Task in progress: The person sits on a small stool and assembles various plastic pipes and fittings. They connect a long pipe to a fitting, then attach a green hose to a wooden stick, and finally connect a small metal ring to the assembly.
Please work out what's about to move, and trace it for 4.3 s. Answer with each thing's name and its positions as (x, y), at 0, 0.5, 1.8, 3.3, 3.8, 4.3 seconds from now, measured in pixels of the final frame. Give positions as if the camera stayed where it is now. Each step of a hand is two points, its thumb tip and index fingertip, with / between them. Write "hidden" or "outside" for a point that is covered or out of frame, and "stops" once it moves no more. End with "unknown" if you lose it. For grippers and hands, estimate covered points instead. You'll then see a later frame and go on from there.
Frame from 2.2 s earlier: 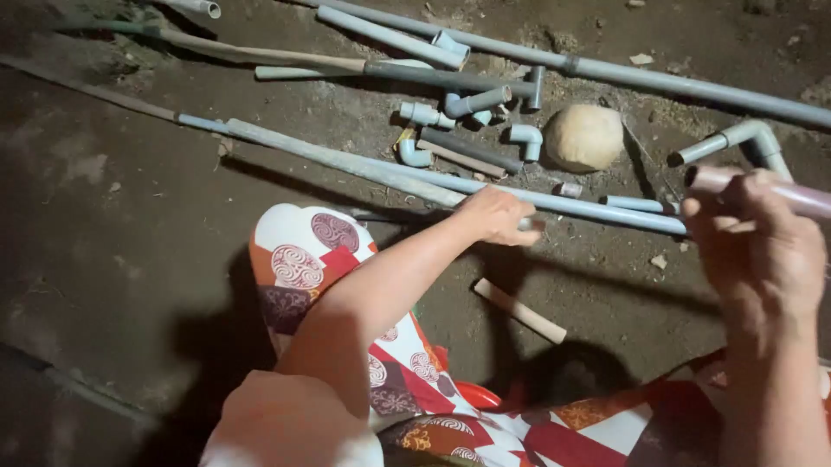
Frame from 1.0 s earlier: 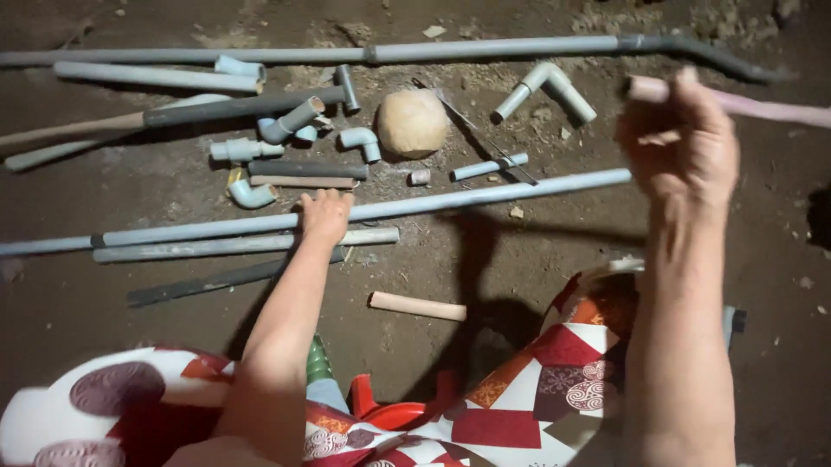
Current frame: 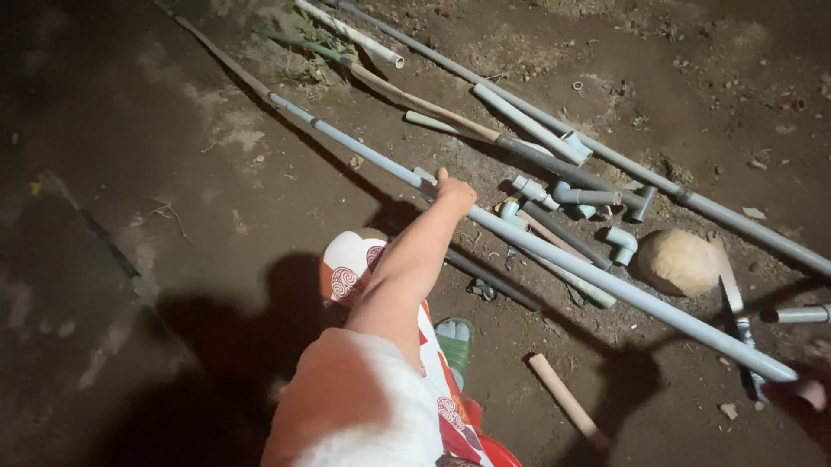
long blue-grey pipe: (415, 180) (412, 155) (513, 213) (430, 171) (413, 151) (377, 133)
pink pipe with flared tan end: (808, 390) (767, 235) outside (819, 388) (777, 338) (670, 307)
left hand: (454, 196)/(465, 201) (548, 250)/(563, 232) (653, 313)/(670, 284) (625, 302)/(647, 288) (613, 245)/(587, 262) (554, 227)/(553, 234)
right hand: (755, 380)/(759, 386) (691, 274)/(673, 273) (802, 333)/(791, 338) outside/(825, 382) unknown

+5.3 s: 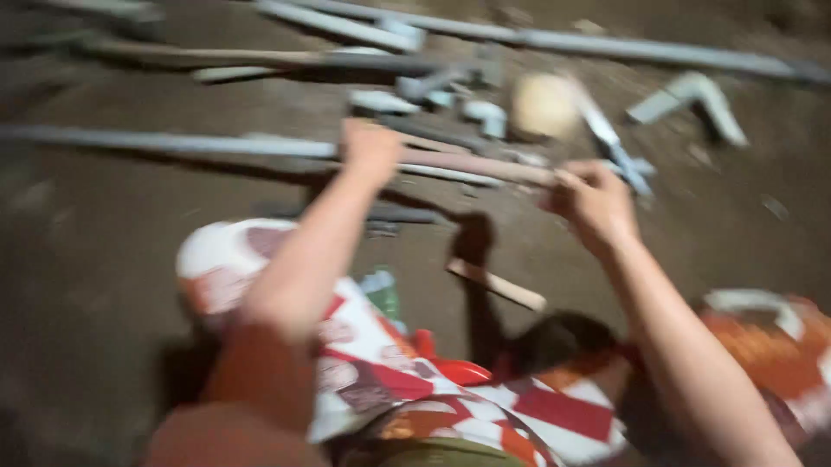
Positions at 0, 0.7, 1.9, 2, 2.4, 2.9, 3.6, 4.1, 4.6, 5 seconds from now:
long blue-grey pipe: (130, 139) (169, 149) (169, 149) (169, 149) (169, 149) (169, 149) (169, 149) (169, 149) (186, 160) (191, 164)
pink pipe with flared tan end: (448, 162) (454, 182) (429, 197) (429, 197) (429, 197) (429, 197) (429, 197) (429, 197) (464, 196) (449, 192)
weathered grey pipe: (390, 165) (390, 165) (390, 165) (390, 165) (299, 144) (309, 149) (439, 174) (446, 178) (443, 175) (460, 153)
left hand: (375, 148)/(374, 155) (449, 167)/(454, 130) (407, 107)/(404, 59) (410, 103)/(406, 54) (415, 101)/(403, 55) (416, 107)/(412, 56) (446, 121)/(450, 64) (451, 146)/(455, 93) (447, 222)/(435, 205) (461, 208)/(452, 194)
right hand: (558, 174)/(550, 186) (527, 190)/(536, 184) (500, 194)/(512, 185) (490, 189)/(501, 182) (466, 190)/(480, 188) (460, 194)/(462, 181) (531, 208)/(534, 195) (531, 209)/(529, 196) (524, 207)/(531, 193) (519, 207)/(531, 197)

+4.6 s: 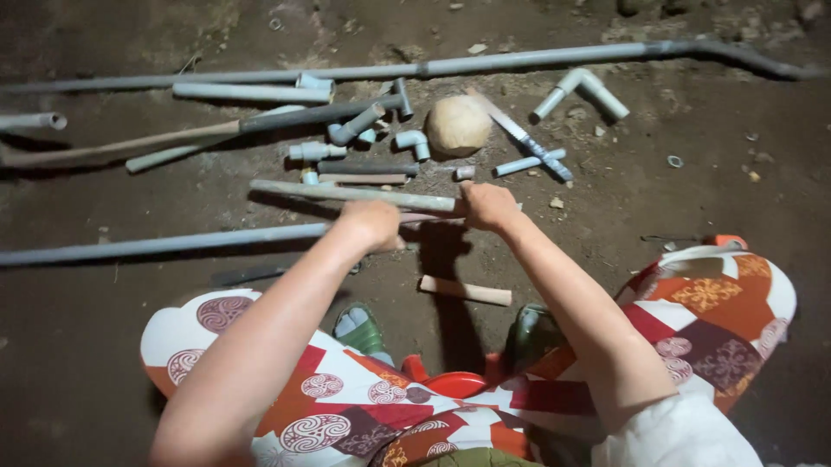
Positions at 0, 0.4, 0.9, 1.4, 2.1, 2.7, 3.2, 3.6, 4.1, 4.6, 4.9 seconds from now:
long blue-grey pipe: (130, 248) (137, 252) (137, 247) (137, 255) (120, 264) stops
pink pipe with flared tan end: (413, 218) (400, 218) (392, 212) (376, 207) (387, 224) (388, 231) stops
weathered grey pipe: (370, 197) (352, 166) (751, 124) (789, 139) (725, 132) (724, 135) (732, 136) (730, 132) (724, 131) (713, 133) (705, 133)
left hand: (397, 243)/(383, 231) (410, 229)/(399, 218) (466, 216)/(470, 188) (463, 198)/(464, 171) (474, 211)/(472, 191) (477, 206)/(476, 197) (470, 200)/(477, 192) (472, 207)/(471, 200) (470, 198)/(479, 195) (472, 198)/(475, 200) (470, 202)/(471, 205)
right hand: (468, 213)/(471, 200) (460, 213)/(469, 203) (581, 158)/(603, 146) (571, 167)/(594, 160) (541, 171)/(558, 159) (539, 172)/(557, 162) (539, 173)/(557, 161) (533, 175)/(555, 162) (531, 172)/(551, 161) (531, 175)/(550, 162) (526, 178)/(547, 164)

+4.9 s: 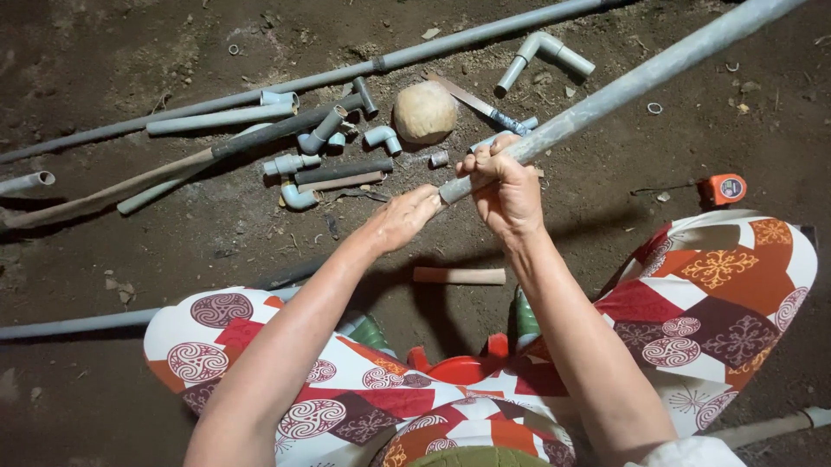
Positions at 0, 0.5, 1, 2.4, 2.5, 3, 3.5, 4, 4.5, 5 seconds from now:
weathered grey pipe: (617, 93) (602, 98) (580, 103) (576, 109) (581, 110) (580, 110) (576, 112) (573, 115) (554, 122) (569, 119)
left hand: (437, 200)/(444, 202) (440, 216)/(434, 199) (435, 217)/(430, 196) (432, 218)/(424, 196) (432, 218)/(423, 197) (433, 217)/(430, 200) (431, 215)/(430, 199) (436, 227)/(426, 199) (430, 222)/(420, 197) (426, 242)/(417, 214)
right hand: (482, 167)/(500, 149) (475, 169)/(495, 149) (474, 166)/(492, 145) (472, 162)/(490, 147) (471, 163)/(490, 149) (475, 164)/(492, 152) (471, 166)/(489, 153) (471, 166)/(490, 155) (458, 171)/(477, 160) (481, 158)/(495, 149)

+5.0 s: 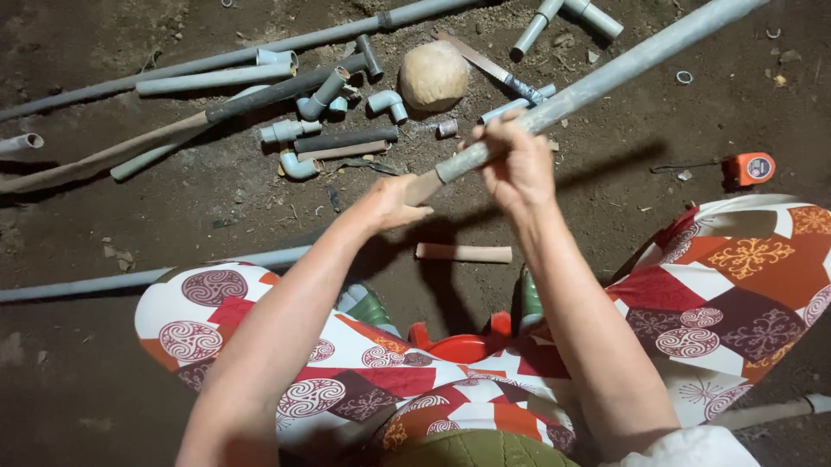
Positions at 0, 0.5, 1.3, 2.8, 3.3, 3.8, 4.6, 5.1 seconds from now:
long blue-grey pipe: (110, 283) (130, 261) (143, 246) (85, 186) (85, 186) (85, 186) outside outside
pink pipe with flared tan end: (370, 214) (351, 203) (346, 194) (296, 174) (296, 174) (296, 174) (251, 201) (173, 202)
weathered grey pipe: (604, 80) (624, 103) (604, 110) (473, 128) (473, 128) (509, 132) (472, 170) (424, 161)
dark grey straight pipe: (304, 242) (304, 242) (304, 242) (304, 242) (339, 217) (358, 205) stops
left hand: (430, 214)/(422, 185) (408, 201)/(403, 181) (395, 186)/(391, 148) (339, 171)/(331, 131) (349, 167)/(340, 128) (352, 170)/(343, 135) (415, 171)/(400, 147) (408, 173)/(406, 164)
right hand: (492, 125)/(509, 115) (520, 109)/(530, 122) (482, 134)/(478, 146) (364, 239)/(353, 222) (419, 204)/(408, 197) (501, 147)/(503, 136) (471, 175)/(479, 163) (434, 171)/(434, 157)

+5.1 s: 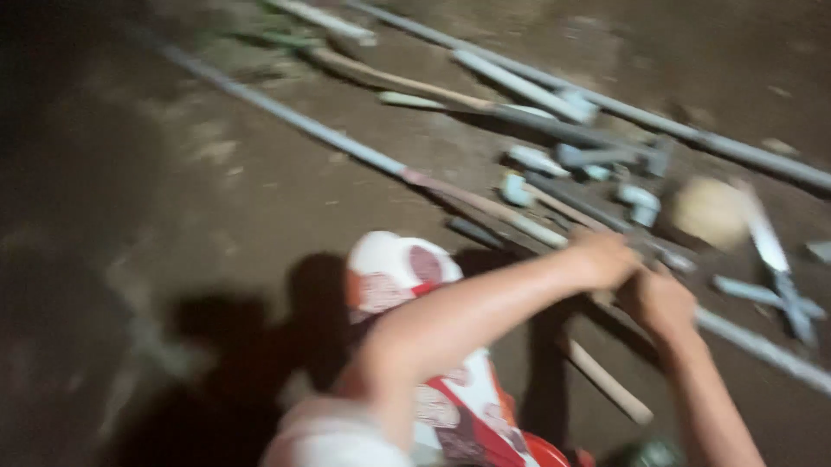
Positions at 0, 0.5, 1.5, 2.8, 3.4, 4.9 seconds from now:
long blue-grey pipe: (279, 110) (383, 167) (388, 183) (401, 182) (353, 159) (353, 159)
weathered grey pipe: (675, 306) (701, 306) (662, 279) (627, 254) (637, 272) (637, 272)
short tan pipe: (606, 380) (606, 380) (608, 379) outside outside outside
left hand: (609, 278)/(612, 267) (548, 258)/(561, 240) (541, 245)/(547, 229) (536, 238)/(539, 218) (735, 312)/(746, 277) (819, 384)/(767, 334)
right hand: (624, 287)/(631, 273) (740, 251)/(750, 240) (583, 360)/(601, 347) outside outside outside

